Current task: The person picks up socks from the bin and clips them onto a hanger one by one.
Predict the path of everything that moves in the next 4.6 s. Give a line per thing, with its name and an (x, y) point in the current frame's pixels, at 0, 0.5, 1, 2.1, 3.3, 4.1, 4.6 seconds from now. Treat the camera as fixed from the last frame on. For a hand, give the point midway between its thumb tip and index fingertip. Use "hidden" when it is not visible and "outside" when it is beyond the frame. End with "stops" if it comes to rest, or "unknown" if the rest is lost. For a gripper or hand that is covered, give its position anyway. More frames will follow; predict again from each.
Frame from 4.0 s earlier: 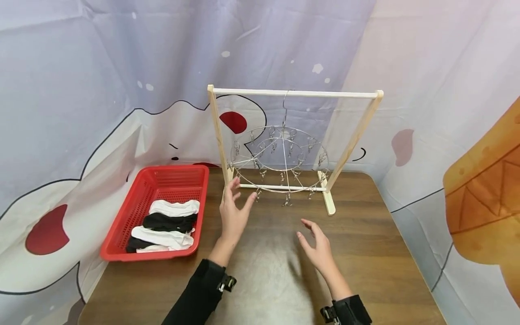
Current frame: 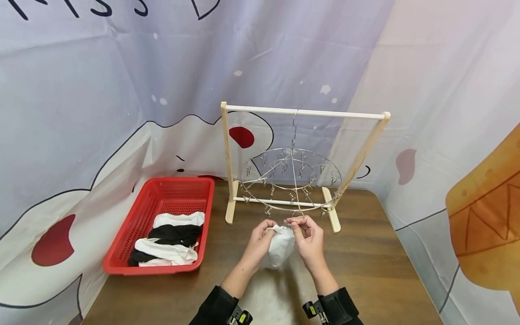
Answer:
white sock: (280, 246) (281, 246) (311, 241) (322, 228) stops
black sock: (175, 233) (175, 233) (175, 233) (175, 233) hidden (186, 208) (253, 241)
left hand: (279, 231) (281, 227) (261, 201) (274, 210) unknown
right hand: (292, 223) (294, 223) (323, 221) (298, 219) stops

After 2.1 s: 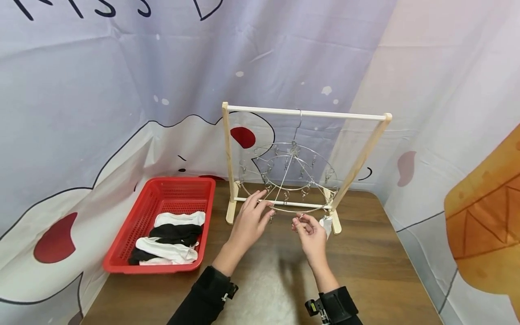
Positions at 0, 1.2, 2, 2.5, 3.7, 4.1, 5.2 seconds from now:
black sock: (175, 232) hidden (187, 207) (253, 241) (288, 240) (307, 253) (323, 229)
right hand: (298, 220) (303, 222) (302, 223) (299, 223) (301, 223) (320, 223) (297, 219)

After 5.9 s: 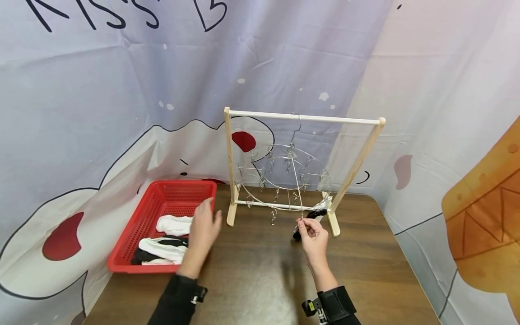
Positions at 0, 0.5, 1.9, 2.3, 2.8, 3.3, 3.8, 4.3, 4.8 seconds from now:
black sock: (177, 241) (186, 241) (264, 261) (277, 259) (274, 251) (289, 235) (309, 246) (316, 219) (316, 219)
left hand: (216, 207) (187, 243) (275, 239) (289, 239) (290, 237) (281, 222) (267, 210) (278, 215) (280, 216)
right hand: (300, 223) (300, 223) (296, 225) (293, 227) (295, 227) (306, 223) (318, 227) (302, 223) (300, 223)

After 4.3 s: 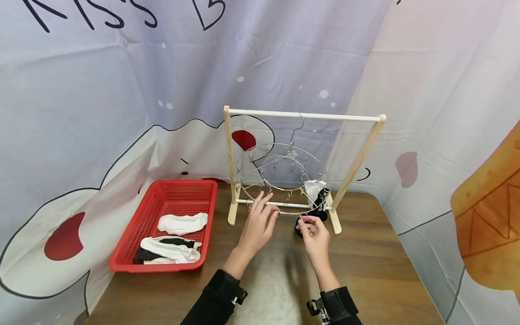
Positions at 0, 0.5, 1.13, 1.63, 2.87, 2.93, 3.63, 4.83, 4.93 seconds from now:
white sock: (176, 248) (176, 248) (176, 248) (178, 246) (225, 233) (239, 239) (278, 255) (313, 251) (311, 247)
left hand: (279, 214) (280, 214) (220, 205) (187, 247) (226, 221) (240, 230) (287, 235) (262, 207) (265, 209)
right hand: (303, 221) (301, 221) (302, 224) (302, 225) (300, 226) (300, 226) (295, 229) (325, 225) (326, 225)

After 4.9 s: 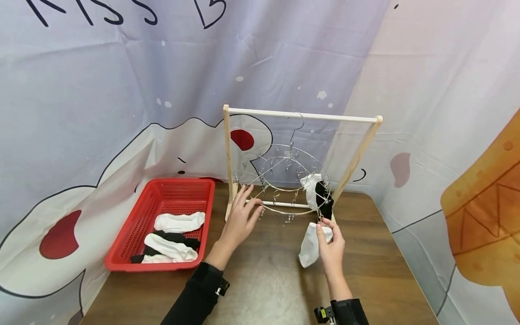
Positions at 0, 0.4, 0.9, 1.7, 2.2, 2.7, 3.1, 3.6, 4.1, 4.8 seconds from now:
white sock: (311, 244) (310, 217) stops
black sock: (178, 238) (178, 238) (178, 238) (178, 238) (178, 238) (181, 240) (185, 239) (188, 218) (216, 218) (287, 242)
left hand: (263, 208) (269, 211) (272, 212) (270, 213) (250, 199) (197, 236) (196, 244) (178, 201) (228, 213) (290, 224)
right hand: (323, 224) (303, 224) (301, 221) (298, 224) stops

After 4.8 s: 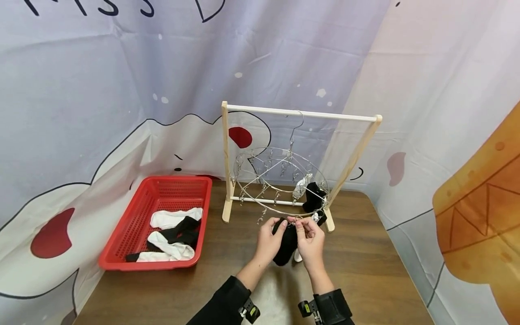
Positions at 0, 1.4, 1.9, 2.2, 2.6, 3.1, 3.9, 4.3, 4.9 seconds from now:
black sock: (285, 242) (311, 201) stops
black sock: (180, 228) (180, 228) (180, 228) (180, 228) (180, 228) (180, 228) (188, 229) (191, 218) (255, 237)
left hand: (288, 223) (269, 207) (279, 211) (280, 212) (278, 212) (271, 206) (184, 223) (190, 210) (260, 229)
right hand: (297, 224) (319, 217) (303, 219) (302, 219) (293, 218) (296, 222) stops

